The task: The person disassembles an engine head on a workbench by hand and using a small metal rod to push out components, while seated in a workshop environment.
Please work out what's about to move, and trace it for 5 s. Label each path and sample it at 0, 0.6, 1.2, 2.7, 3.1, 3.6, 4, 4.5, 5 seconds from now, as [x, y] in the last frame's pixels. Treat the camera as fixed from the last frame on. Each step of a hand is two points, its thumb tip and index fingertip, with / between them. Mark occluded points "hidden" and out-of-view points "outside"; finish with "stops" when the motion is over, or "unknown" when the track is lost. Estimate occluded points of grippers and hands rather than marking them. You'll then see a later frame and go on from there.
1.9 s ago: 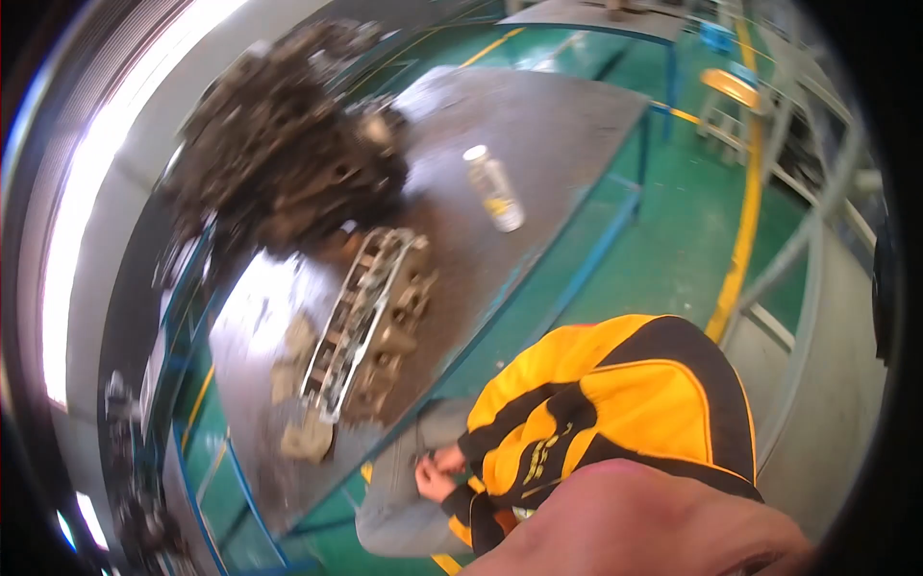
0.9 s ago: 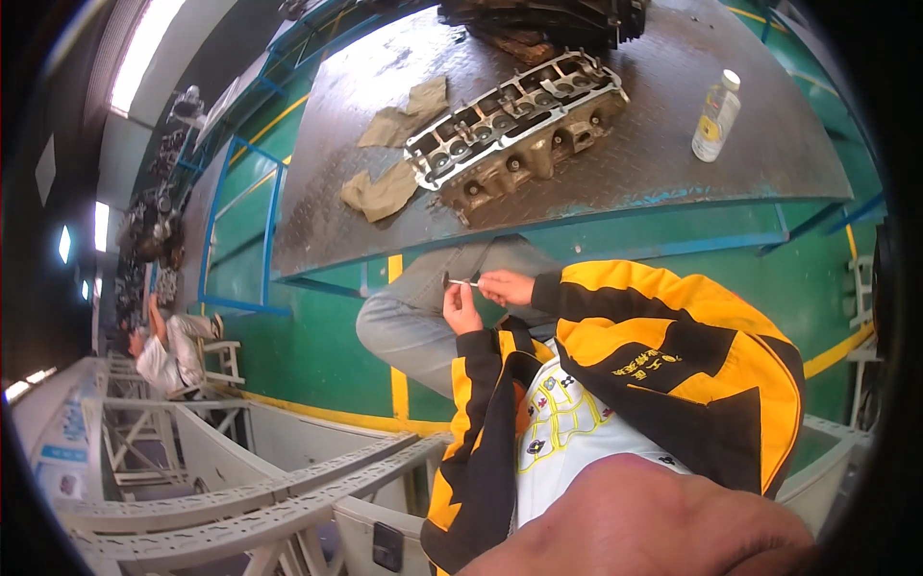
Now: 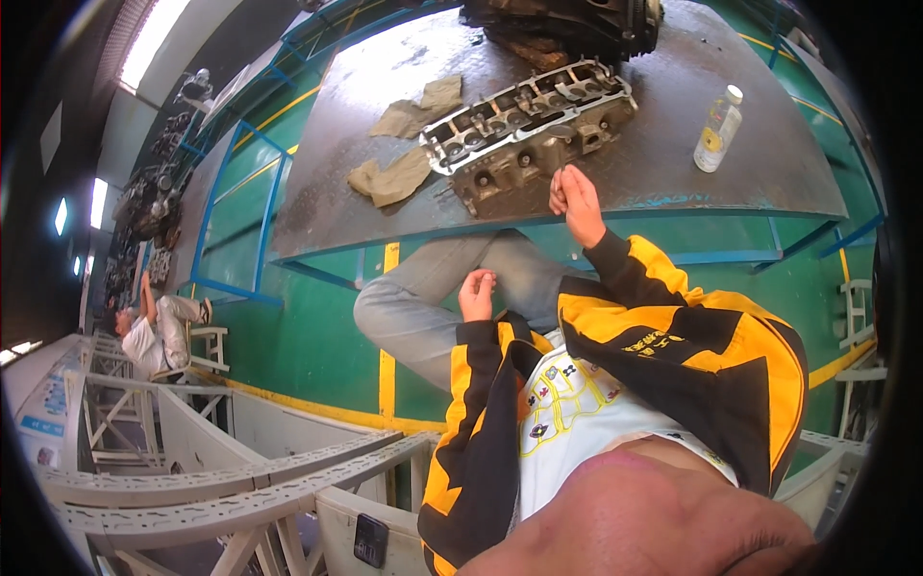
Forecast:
metal engine valve (thin rod with disc head): [560, 161] [553, 152] [558, 153] [571, 150] [569, 149] [590, 146] [556, 213] [553, 234] [566, 230]
left hand: [487, 273]/[488, 270] [484, 169]/[472, 143] [478, 172]/[467, 152] [483, 164]/[473, 155] [483, 167]/[474, 158] [489, 171]/[481, 159] [482, 163]/[474, 146] [484, 175]/[479, 154] [488, 171]/[480, 154]
right hand: [563, 172]/[557, 188] [562, 168]/[559, 187] [570, 167]/[565, 184] [580, 164]/[582, 187] [564, 167]/[566, 187] [601, 153]/[603, 181] [547, 219]/[564, 242] [551, 245]/[567, 265] [560, 248]/[567, 260]

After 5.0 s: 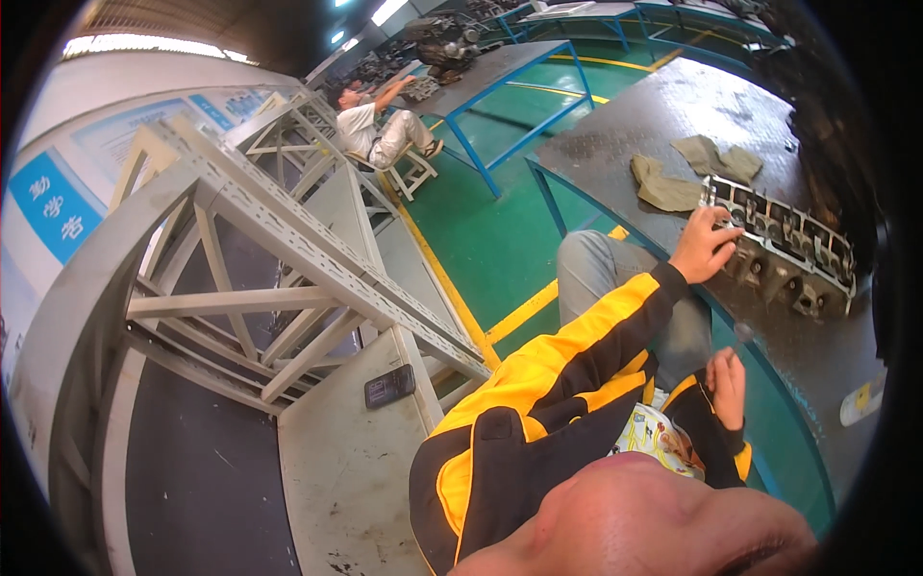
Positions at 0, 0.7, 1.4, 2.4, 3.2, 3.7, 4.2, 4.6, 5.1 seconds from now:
metal engine valve (thin rod with disc head): [737, 343] [810, 323] [761, 257] [789, 281] [792, 285] [801, 280] [808, 290] [802, 273] [783, 266]
left hand: [730, 247]/[736, 230] [727, 249]/[744, 232] [724, 244]/[740, 227] [725, 243]/[737, 227] [724, 241]/[735, 226] [723, 242]/[734, 226] [724, 242]/[734, 226] [719, 241]/[729, 225] [701, 230]/[708, 207]
right hand: [723, 350]/[718, 364] [791, 299]/[781, 313] [774, 260]/[765, 285] [783, 270]/[772, 292] [785, 272]/[773, 293] [796, 276]/[782, 295] [802, 281]/[787, 299] [795, 273]/[783, 294] [773, 267]/[758, 277]

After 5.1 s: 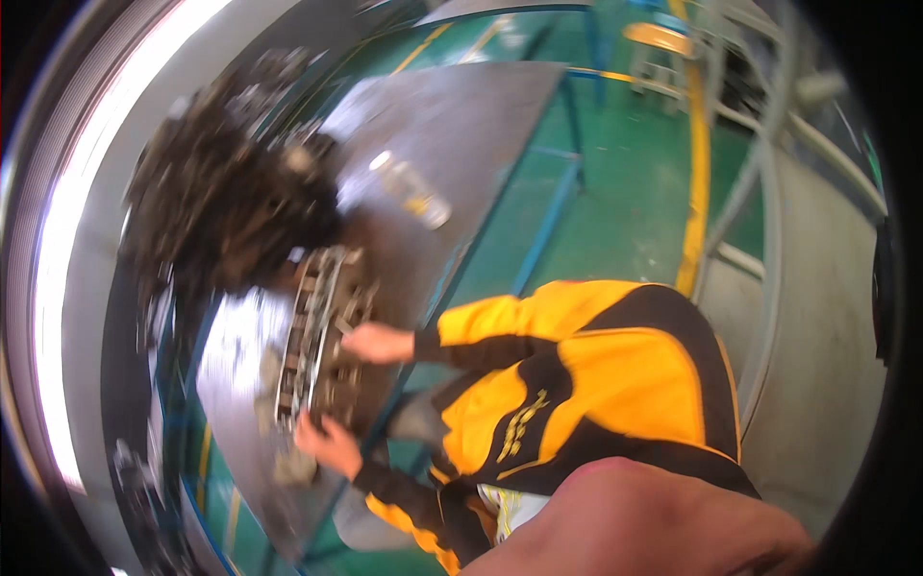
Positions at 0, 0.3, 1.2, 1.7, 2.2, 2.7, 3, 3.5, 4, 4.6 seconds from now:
metal engine valve (thin rod with disc head): [343, 328] [347, 344] [381, 351] [376, 383] [387, 393] [394, 385] [398, 386] [391, 392] [379, 330] [343, 329]
left hand: [326, 418]/[305, 409] [325, 408]/[308, 395] [304, 434]/[212, 443] unknown
right hand: [345, 343]/[358, 354] [352, 347]/[364, 360] [388, 365]/[404, 370] [389, 383]/[406, 384] [397, 396]/[415, 398] [407, 384]/[424, 385] [403, 389]/[420, 390] [404, 394]/[417, 392] [388, 343]/[400, 351] [349, 337]/[360, 351]

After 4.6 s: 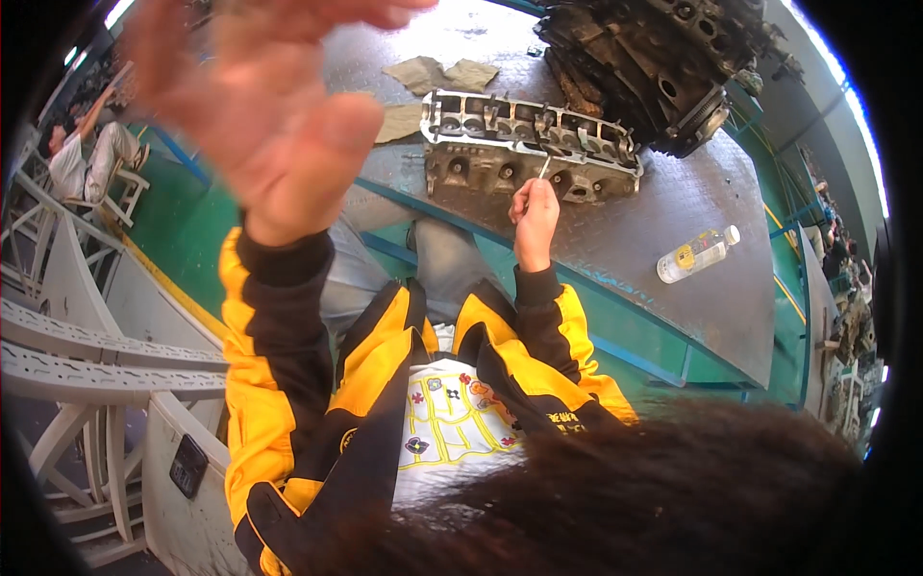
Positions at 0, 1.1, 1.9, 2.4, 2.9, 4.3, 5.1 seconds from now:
metal engine valve (thin rod with disc head): [545, 168] [574, 193] [526, 188] [559, 186] [552, 160] [560, 154] [573, 160]
left hand: [374, 109]/outside [490, 173]/[500, 136] stops
right hand: [538, 176]/[520, 190] [555, 187]/[536, 195] [549, 179]/[530, 192] [554, 190]/[534, 202] [556, 178]/[541, 197] [553, 152]/[565, 160] [555, 152]/[566, 162]

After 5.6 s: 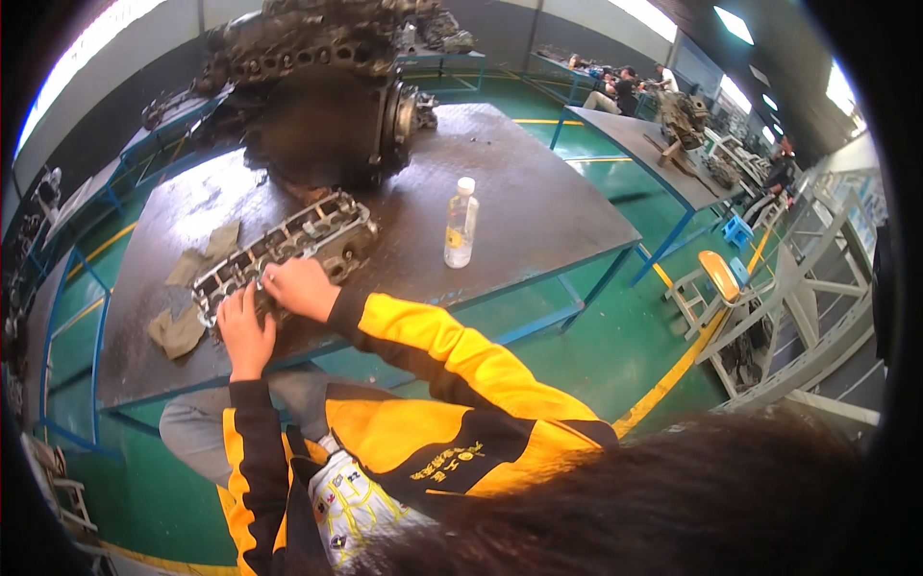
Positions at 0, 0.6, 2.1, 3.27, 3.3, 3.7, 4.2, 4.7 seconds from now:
metal engine valve (thin rod with disc head): [271, 274] [299, 252] [318, 406] [317, 390] [317, 387] [323, 373] [313, 371] [291, 367]
right hand: [266, 280]/[278, 281] [294, 260]/[305, 261] [306, 398]/[326, 416] [322, 379]/[325, 394] [322, 375]/[326, 391] [334, 364]/[334, 384] [325, 374]/[328, 388] [305, 369]/[310, 382]

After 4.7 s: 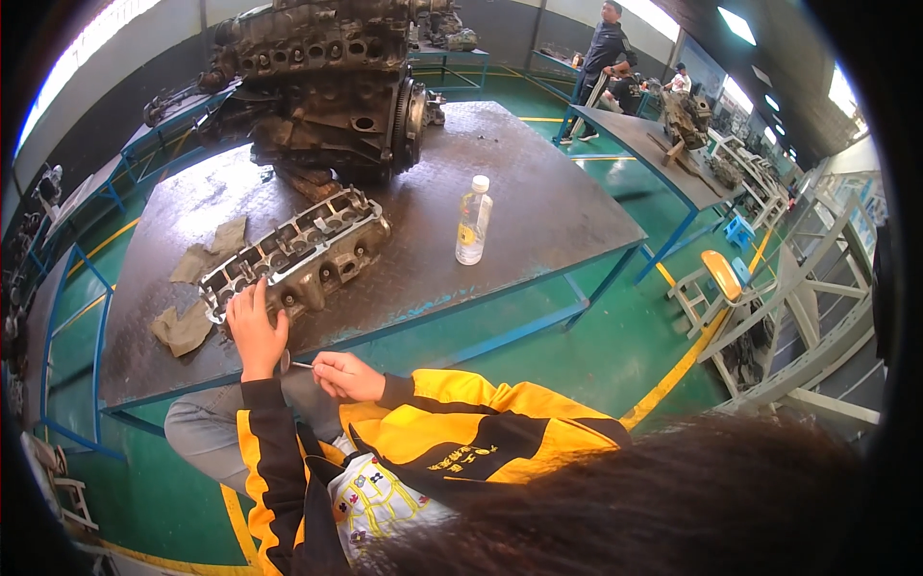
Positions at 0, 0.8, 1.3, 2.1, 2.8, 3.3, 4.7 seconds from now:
metal engine valve (thin rod with disc head): [300, 364] [296, 293] [297, 272] [295, 278] [297, 276] [295, 278] [306, 276]
right hand: [315, 366]/[319, 379] [306, 300]/[308, 314] [304, 279]/[304, 294] [296, 280]/[305, 296] [296, 287]/[301, 294] [292, 288]/[297, 299] [310, 295]/[307, 293]

